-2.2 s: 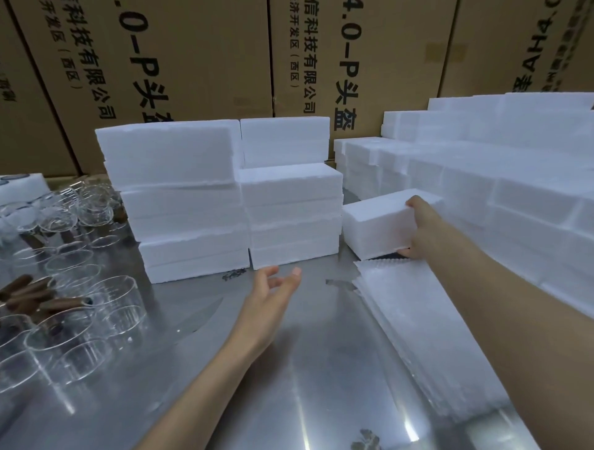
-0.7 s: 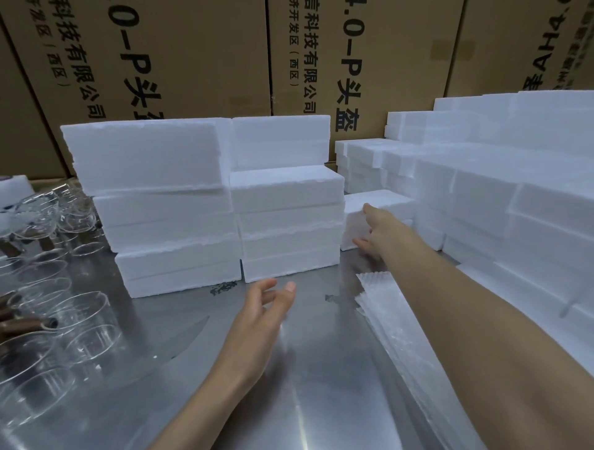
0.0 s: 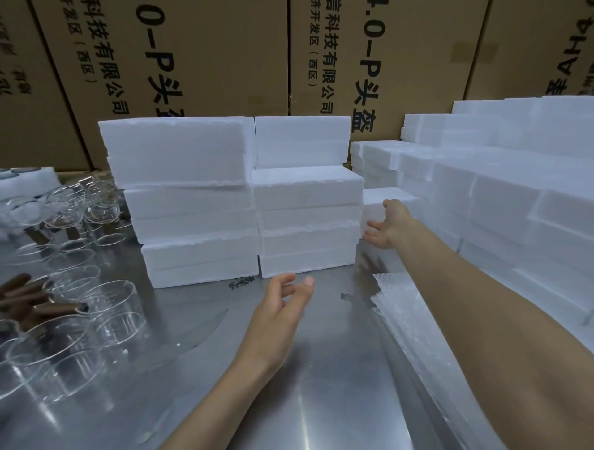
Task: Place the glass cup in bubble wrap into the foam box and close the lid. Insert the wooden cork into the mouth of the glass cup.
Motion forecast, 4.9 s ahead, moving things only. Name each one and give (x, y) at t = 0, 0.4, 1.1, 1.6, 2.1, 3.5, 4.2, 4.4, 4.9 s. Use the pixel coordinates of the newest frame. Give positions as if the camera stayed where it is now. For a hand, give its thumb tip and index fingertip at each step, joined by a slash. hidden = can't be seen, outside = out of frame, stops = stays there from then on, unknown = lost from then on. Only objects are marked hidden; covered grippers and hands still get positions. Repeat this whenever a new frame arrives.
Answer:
glass cup with wooden handle: (113, 314) (113, 314) (113, 314) (149, 317) (298, 309) (238, 293) (277, 280) (270, 285) (236, 309)
left hand: (303, 277)/(299, 269) (298, 276)/(293, 270) (200, 294)/(179, 272) (196, 306)/(203, 270) (275, 337)/(311, 344) (266, 277)/(248, 275) (269, 309)/(268, 252) (283, 315)/(265, 261) (254, 276)/(238, 276)
right hand: (380, 204)/(380, 217) (363, 166)/(361, 194) (342, 225)/(352, 241) (312, 261)/(315, 268) (274, 265)/(258, 288) (281, 273)/(284, 290) (306, 281)/(308, 287) (303, 281)/(299, 287) (265, 278)/(267, 294)

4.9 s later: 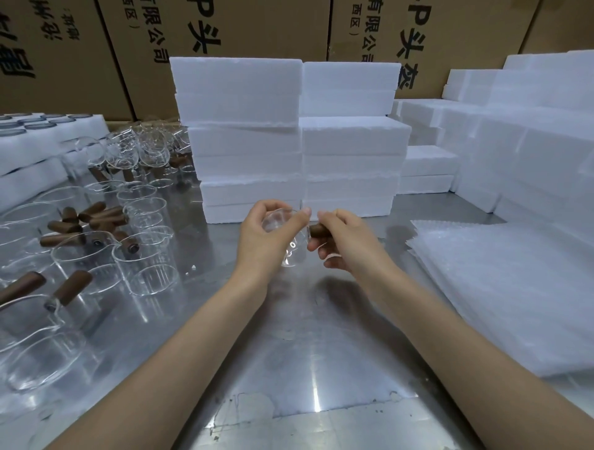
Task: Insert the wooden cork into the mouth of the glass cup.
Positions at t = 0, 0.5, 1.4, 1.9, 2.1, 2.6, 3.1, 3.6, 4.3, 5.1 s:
glass cup with wooden handle: (289, 237) (312, 204) (352, 226) (310, 225) (309, 217) (302, 222) (321, 225) (299, 208) (302, 204) (313, 190)
left hand: (308, 207)/(292, 207) (314, 190)/(301, 171) (341, 237)/(349, 190) (346, 226)/(321, 204) (312, 187)/(310, 184) (313, 204)/(309, 207) (334, 217)/(323, 192) (314, 192)/(291, 184) (310, 226)/(292, 177) (312, 213)/(288, 165)
right hand: (315, 211)/(316, 226) (340, 180)/(334, 204) (361, 205)/(358, 217) (338, 214)/(340, 224) (341, 200)/(330, 215) (328, 200)/(337, 222) (338, 209)/(354, 237) (341, 189)/(335, 194) (324, 192)/(321, 207) (330, 181)/(312, 199)

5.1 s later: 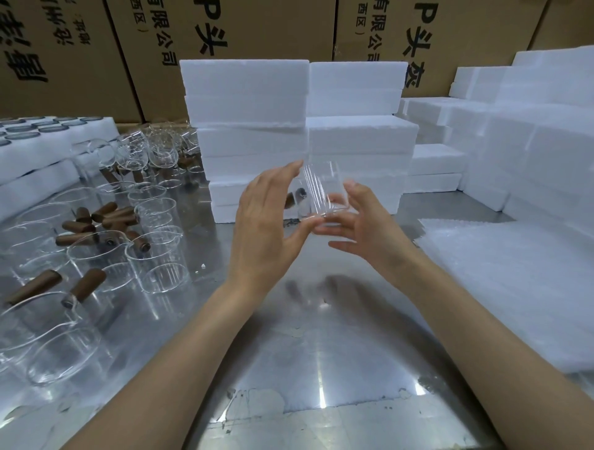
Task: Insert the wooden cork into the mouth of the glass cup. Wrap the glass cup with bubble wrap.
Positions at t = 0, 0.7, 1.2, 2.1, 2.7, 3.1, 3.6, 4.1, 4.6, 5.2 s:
glass cup with wooden handle: (321, 189) (348, 183) (333, 188) (314, 200) (327, 228) (325, 242) stops
bubble wrap bag: hidden hidden hidden hidden hidden hidden (533, 288) (531, 287) (530, 283) (482, 241)
left hand: (320, 212)/(296, 165) (327, 219)/(268, 153) (327, 215)/(312, 177) (333, 227)/(284, 158) (319, 238)/(314, 221) (323, 255)/(313, 227) (300, 206)/(300, 204) (289, 196)/(300, 201) (284, 190)/(306, 201) (345, 229)/(344, 206)
right hand: (337, 180)/(320, 198) (352, 179)/(342, 188) (346, 183)/(318, 195) (357, 177)/(343, 184) (365, 207)/(349, 207) (359, 225)/(347, 224) (427, 235)/(440, 228) (435, 234)/(440, 231) (456, 238)/(452, 237) (384, 161)/(387, 147)

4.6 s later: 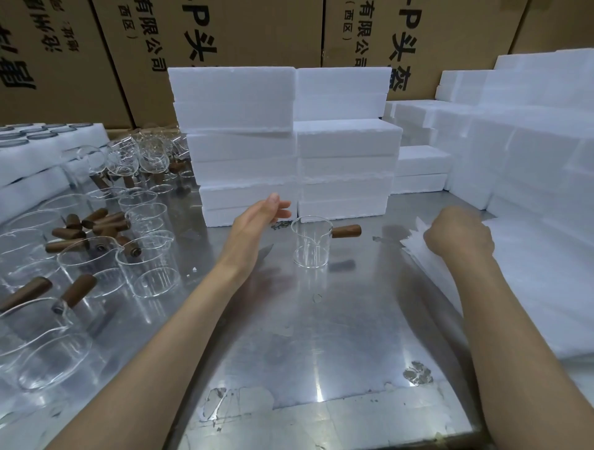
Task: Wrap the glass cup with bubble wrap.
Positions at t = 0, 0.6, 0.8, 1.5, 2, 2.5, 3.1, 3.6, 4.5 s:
glass cup with wooden handle: (313, 242) (313, 242) (313, 242) (313, 242) (313, 242) (313, 242) (313, 242) (307, 245) (298, 222)
bubble wrap bag: (510, 278) (457, 238) (357, 255) (251, 187) (259, 198) (290, 190) (285, 200) (293, 219) (304, 234)
left hand: (272, 193)/(294, 204) (331, 230)/(330, 208) (350, 246)/(349, 212) (223, 178)/(221, 154) (220, 182)/(216, 153) (327, 246)/(300, 223) (244, 172)/(253, 170) (264, 190)/(270, 186) (283, 215)/(280, 233)
right hand: (440, 237)/(437, 236) (366, 164)/(368, 151) (294, 198)/(294, 184) (323, 195)/(308, 205) (295, 234)/(294, 239) (300, 207)/(315, 227) (302, 208)/(314, 238) (347, 226)/(347, 245) (338, 197)/(333, 212)

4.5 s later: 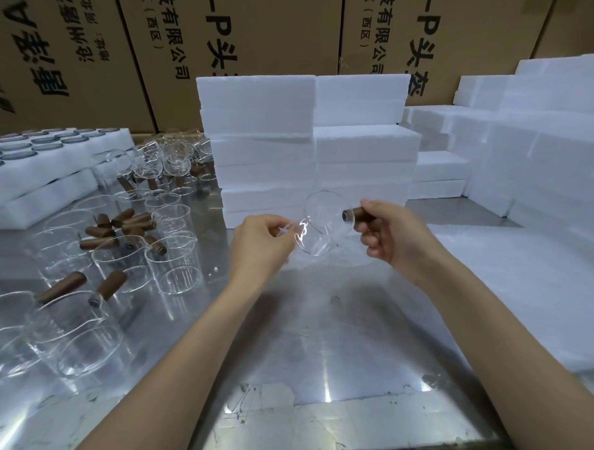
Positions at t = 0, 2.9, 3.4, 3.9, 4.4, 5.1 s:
glass cup with wooden handle: (323, 225) (327, 217) (300, 236) (302, 233) (330, 252) (327, 257)
bubble wrap bag: (325, 237) (360, 230) (337, 218) (340, 201) (350, 226) (336, 231)
left hand: (303, 218)/(300, 235) (329, 217)/(316, 199) (287, 216)/(285, 222) (287, 213)/(288, 222) (308, 226)/(313, 245) (301, 227)/(305, 251)
right hand: (358, 201)/(353, 215) (366, 217)/(358, 214) (402, 165)/(384, 170) (346, 222)/(349, 217) (368, 222)/(356, 206) (344, 236)/(332, 232)

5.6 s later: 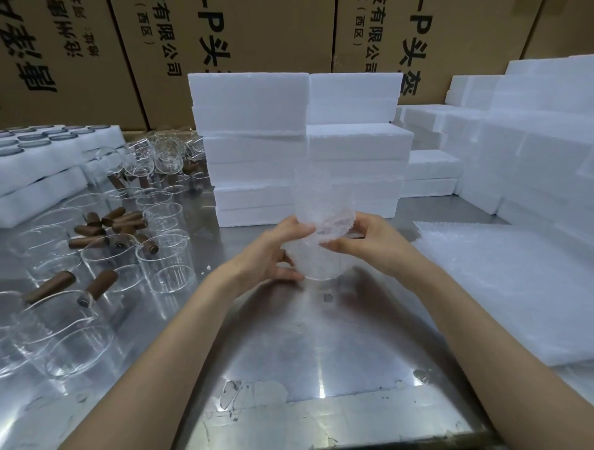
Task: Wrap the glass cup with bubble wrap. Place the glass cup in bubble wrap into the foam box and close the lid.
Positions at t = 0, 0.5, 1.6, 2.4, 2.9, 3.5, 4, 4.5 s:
bubble wrap bag: (322, 230) (318, 239) (326, 254) (319, 258) (319, 254) (322, 250) stops
left hand: (317, 229)/(327, 224) (339, 237)/(313, 220) (334, 264)/(310, 265) (333, 257)/(321, 242) (335, 256)/(312, 208) (329, 250)/(313, 221) stops
right hand: (318, 240)/(316, 228) (328, 242)/(315, 230) (346, 226)/(319, 212) (332, 254)/(310, 251) (340, 230)/(318, 241) (425, 138)/(414, 163) (395, 131)/(400, 154) (394, 126)/(392, 154)

